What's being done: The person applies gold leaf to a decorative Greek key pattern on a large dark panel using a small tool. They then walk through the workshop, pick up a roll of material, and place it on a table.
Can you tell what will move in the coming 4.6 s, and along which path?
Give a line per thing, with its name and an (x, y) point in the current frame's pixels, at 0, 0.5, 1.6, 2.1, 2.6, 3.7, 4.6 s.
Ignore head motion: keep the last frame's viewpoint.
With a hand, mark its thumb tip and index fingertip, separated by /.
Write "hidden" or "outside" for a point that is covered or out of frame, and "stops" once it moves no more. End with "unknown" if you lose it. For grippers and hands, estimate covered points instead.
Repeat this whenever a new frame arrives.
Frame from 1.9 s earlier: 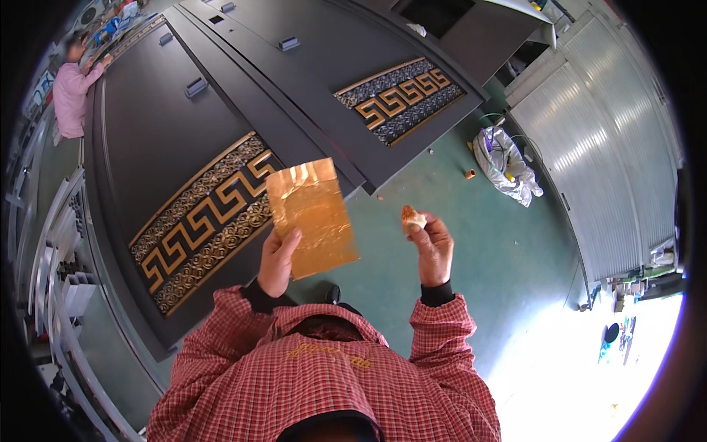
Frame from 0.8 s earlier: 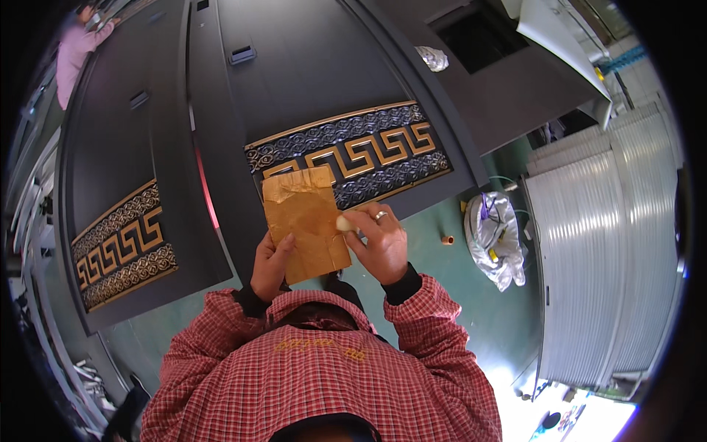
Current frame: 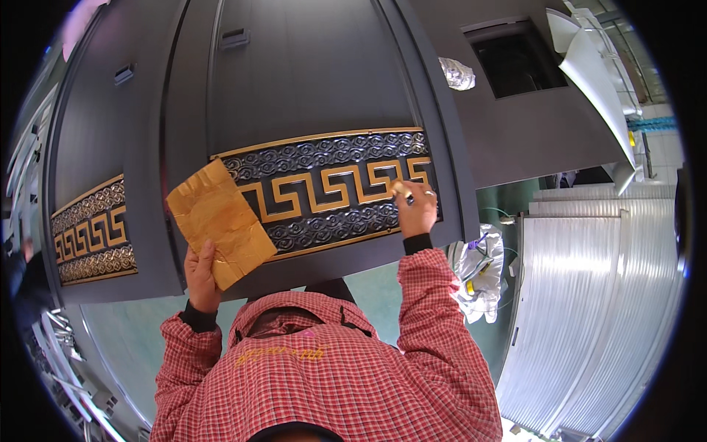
gold-coated cardboard sheet: (221, 223) hidden (240, 215) (266, 206) (327, 193) (296, 195) (301, 196)
small gold-stained applicator pad: (398, 190) (388, 181) (371, 182) (402, 160) (356, 176) (399, 164) (421, 194)
right hand: (400, 193)/(403, 183) (388, 185)/(390, 177) (372, 183)/(369, 181) (403, 160)/(403, 156) (367, 181)/(362, 167) (402, 167)/(402, 162) (421, 193)/(421, 191)

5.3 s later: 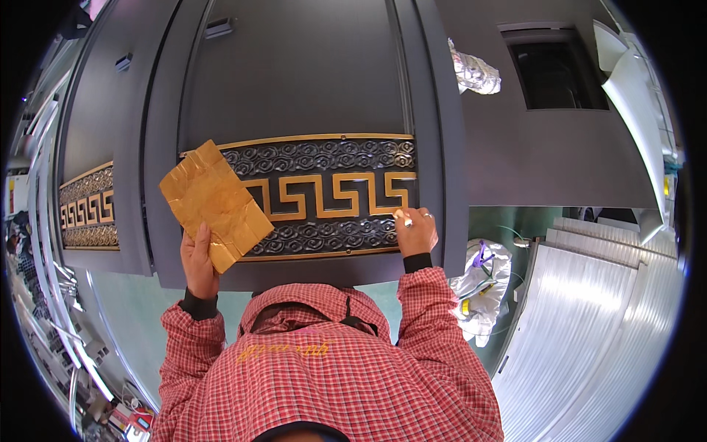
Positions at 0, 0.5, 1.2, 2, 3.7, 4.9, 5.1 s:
gold-coated cardboard sheet: (215, 206) (202, 218) (212, 224) (192, 227) (177, 229) (174, 232) (173, 234)
small gold-stained applicator pad: (402, 217) (365, 216) (282, 222) (327, 205) (306, 179) (294, 218) (292, 221)
left hand: (202, 226)/(207, 213) (192, 238)/(197, 224) (204, 243)/(206, 228) (182, 244)/(185, 232) (168, 249)/(169, 236) stops
right hand: (401, 216)/(402, 211) (366, 215)/(367, 209) (292, 225)/(286, 216) (329, 207)/(329, 203) (311, 177)/(313, 174) (298, 221)/(295, 215) (299, 220)/(296, 214)

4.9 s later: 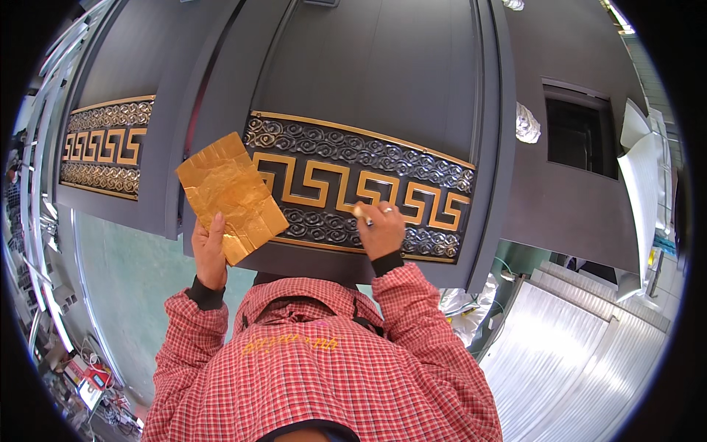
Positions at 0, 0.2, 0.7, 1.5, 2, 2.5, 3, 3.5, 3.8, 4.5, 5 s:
gold-coated cardboard sheet: (231, 198) (229, 199) (256, 205) (219, 197) (217, 192) (215, 187) (195, 180) (184, 177) stops
small gold-stained applicator pad: (359, 212) (353, 214) (275, 209) (354, 171) (355, 174) (355, 216) (330, 207) (329, 211) (319, 209) (317, 175) (343, 176)
left hand: (217, 215)/(220, 200) (216, 218)/(220, 203) (243, 220)/(247, 202) (205, 211)/(209, 198) unknown
right hand: (362, 216)/(362, 210) (360, 215)/(360, 209) (291, 215)/(287, 201) (356, 177)/(358, 170) (354, 179)/(355, 175) (360, 219)/(361, 213) (331, 210)/(332, 206) (329, 211)/(330, 207) (325, 208)/(326, 206) (316, 179)/(320, 176) (349, 176)/(352, 173)

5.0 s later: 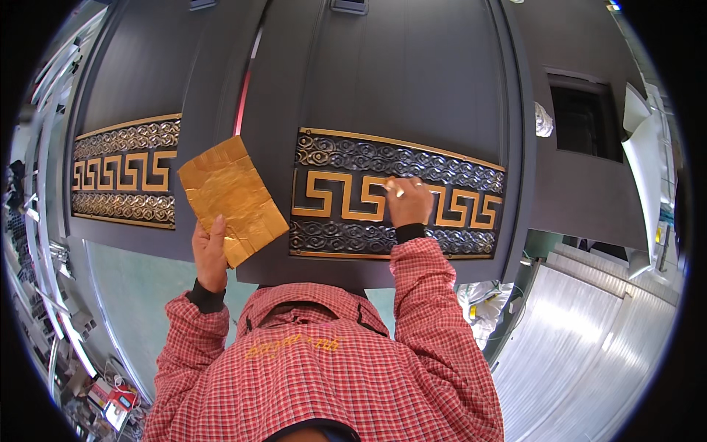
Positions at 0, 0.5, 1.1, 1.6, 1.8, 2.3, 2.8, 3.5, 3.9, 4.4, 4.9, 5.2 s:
gold-coated cardboard sheet: (232, 201) (224, 205) (251, 207) (233, 205) (223, 205) (223, 200) (221, 198) (228, 195) (239, 196) (252, 197) (280, 192) (297, 190)
small gold-stained applicator pad: (391, 187) (315, 192) (266, 204) (328, 154) (377, 152) (363, 156) (367, 166) (384, 158) (371, 153) (340, 150) (331, 162) (327, 178)
left hand: (217, 219)/(220, 204) (211, 223)/(213, 210) (241, 222)/(243, 206) (218, 220)/(221, 207) (213, 221)/(216, 207) (211, 215)/(215, 204) (209, 213)/(212, 201) (216, 210)/(218, 198) unknown
right hand: (397, 187)/(399, 184) (325, 195)/(324, 189) (284, 205)/(274, 196) (340, 155)/(336, 148) (384, 155)/(378, 149) (371, 159)/(366, 153) (377, 169)/(371, 164) (383, 161)/(381, 155) (373, 156)/(369, 150) (344, 150)/(342, 148) (338, 171)/(338, 162) (329, 186)/(325, 178)

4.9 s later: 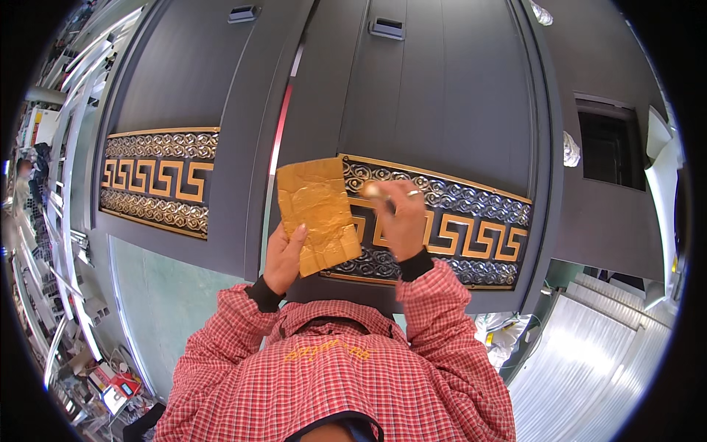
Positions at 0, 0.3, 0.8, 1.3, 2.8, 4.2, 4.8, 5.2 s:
gold-coated cardboard sheet: (318, 215) (335, 215) (382, 226) (358, 229) (343, 213) (386, 228) (392, 228) (398, 225)
small gold-stained applicator pad: (370, 190) (366, 207) (426, 213) (413, 192) (428, 200) (436, 190) (509, 208) (503, 205)
left hand: (302, 227)/(309, 213) (321, 225)/(328, 212) (367, 239)/(369, 223) (345, 243)/(345, 229) (330, 226)/(333, 216) (377, 245)/(372, 230) (383, 242)/(382, 229) (390, 240)/(388, 227)
right hand: (377, 199)/(377, 191) (368, 214)/(365, 207) (440, 216)/(437, 209) (428, 194)/(425, 190) (438, 203)/(435, 198) (447, 191)/(444, 189) (511, 212)/(509, 207) (505, 208)/(504, 203)

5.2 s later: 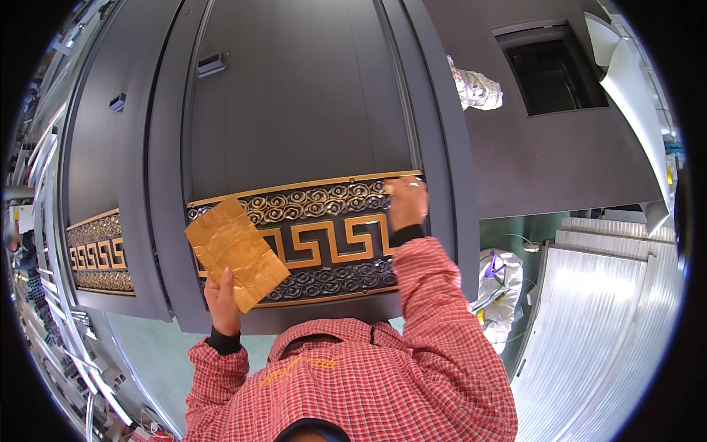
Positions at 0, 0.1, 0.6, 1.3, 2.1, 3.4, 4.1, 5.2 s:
gold-coated cardboard sheet: (236, 253) (235, 254) (239, 252) (233, 255) (232, 254) (215, 259) (189, 270) (168, 275)
small gold-stained applicator pad: (389, 188) (405, 187) (377, 201) (391, 195) (394, 187) (284, 221) (338, 197) (241, 217)
left hand: (227, 270)/(229, 258) (227, 270)/(229, 258) (229, 270)/(231, 257) (223, 271)/(225, 258) (220, 270)/(222, 257) (205, 277)/(208, 264) (182, 286)/(184, 273) (161, 290)/(162, 278)
right hand: (394, 190)/(390, 184) (404, 189)/(401, 184) (378, 204)/(373, 199) (396, 199)/(389, 192) (400, 189)/(392, 182) (297, 217)/(291, 216) (340, 195)/(337, 191) (248, 214)/(243, 213)

